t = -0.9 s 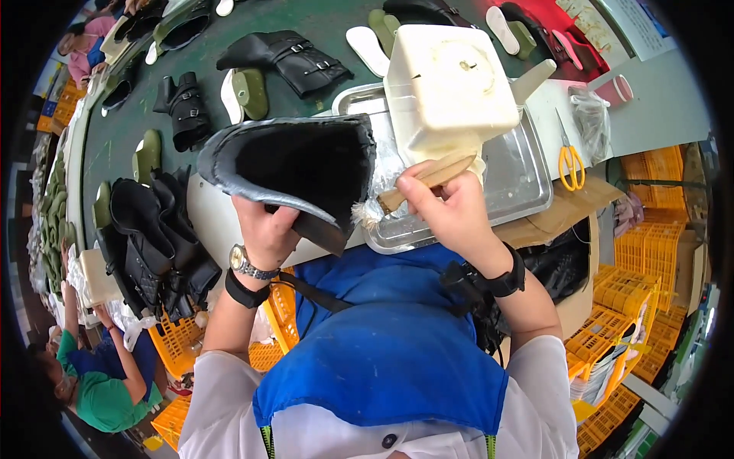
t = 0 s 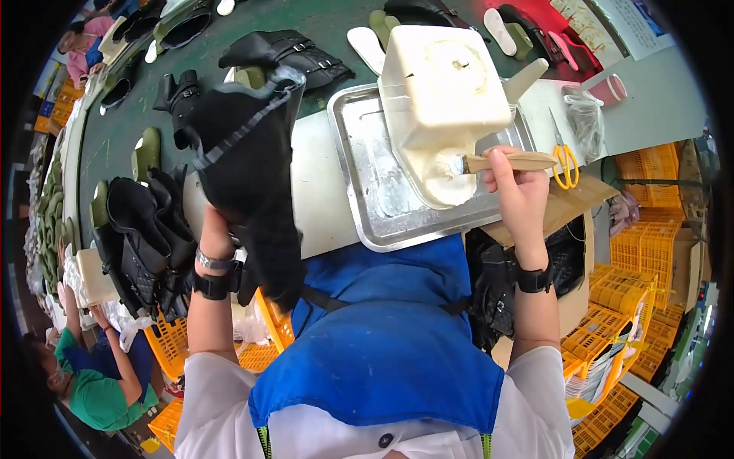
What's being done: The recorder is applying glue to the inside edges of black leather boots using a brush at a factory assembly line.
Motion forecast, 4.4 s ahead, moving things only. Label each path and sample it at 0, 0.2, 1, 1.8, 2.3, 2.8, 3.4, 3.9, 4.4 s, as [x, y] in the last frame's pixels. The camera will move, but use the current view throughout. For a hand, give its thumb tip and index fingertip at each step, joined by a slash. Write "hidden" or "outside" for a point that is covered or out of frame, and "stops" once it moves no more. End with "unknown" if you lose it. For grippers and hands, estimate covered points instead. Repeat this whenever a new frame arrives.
black quilted leather boot upper: [250, 172] [260, 199] [333, 252] [323, 260] [323, 261] [324, 258] [319, 259] [306, 240] [299, 144]
wooden glue brush: [502, 163] [489, 171] [471, 154] [438, 186] [431, 160] [433, 170] [449, 164] [490, 150] [486, 174]
left hand: [253, 206]/[242, 163] [255, 215]/[259, 175] [375, 246]/[368, 196] [363, 248]/[359, 202] [358, 250]/[358, 204] [364, 251]/[366, 204] [340, 256]/[348, 210] [313, 233]/[327, 189] [295, 197]/[248, 128]
right hand: [492, 154]/[486, 152] [479, 166]/[476, 167] [469, 148]/[453, 145] [416, 196]/[418, 193] [411, 164]/[407, 163] [405, 177]/[400, 174] [431, 166]/[429, 169] [484, 143]/[475, 145] [476, 170]/[477, 170]

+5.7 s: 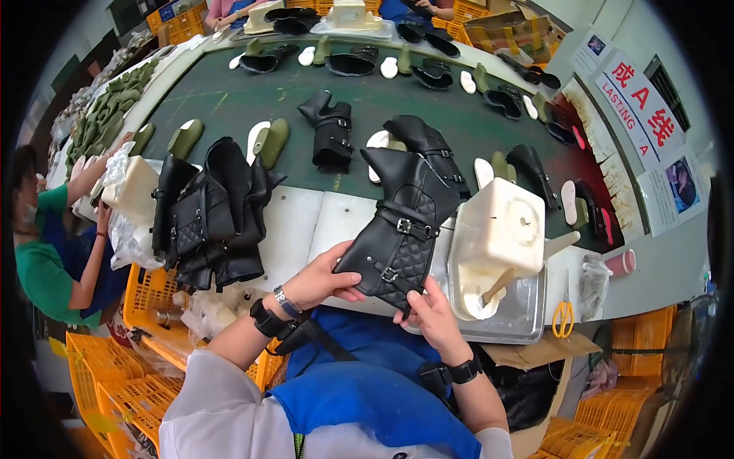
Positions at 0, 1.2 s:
black quilted leather boot upper: [399, 227] [216, 119]
left hand: [362, 279]/[363, 245] [182, 121]/[176, 122]
right hand: [410, 293]/[406, 272] [391, 307]/[390, 286]

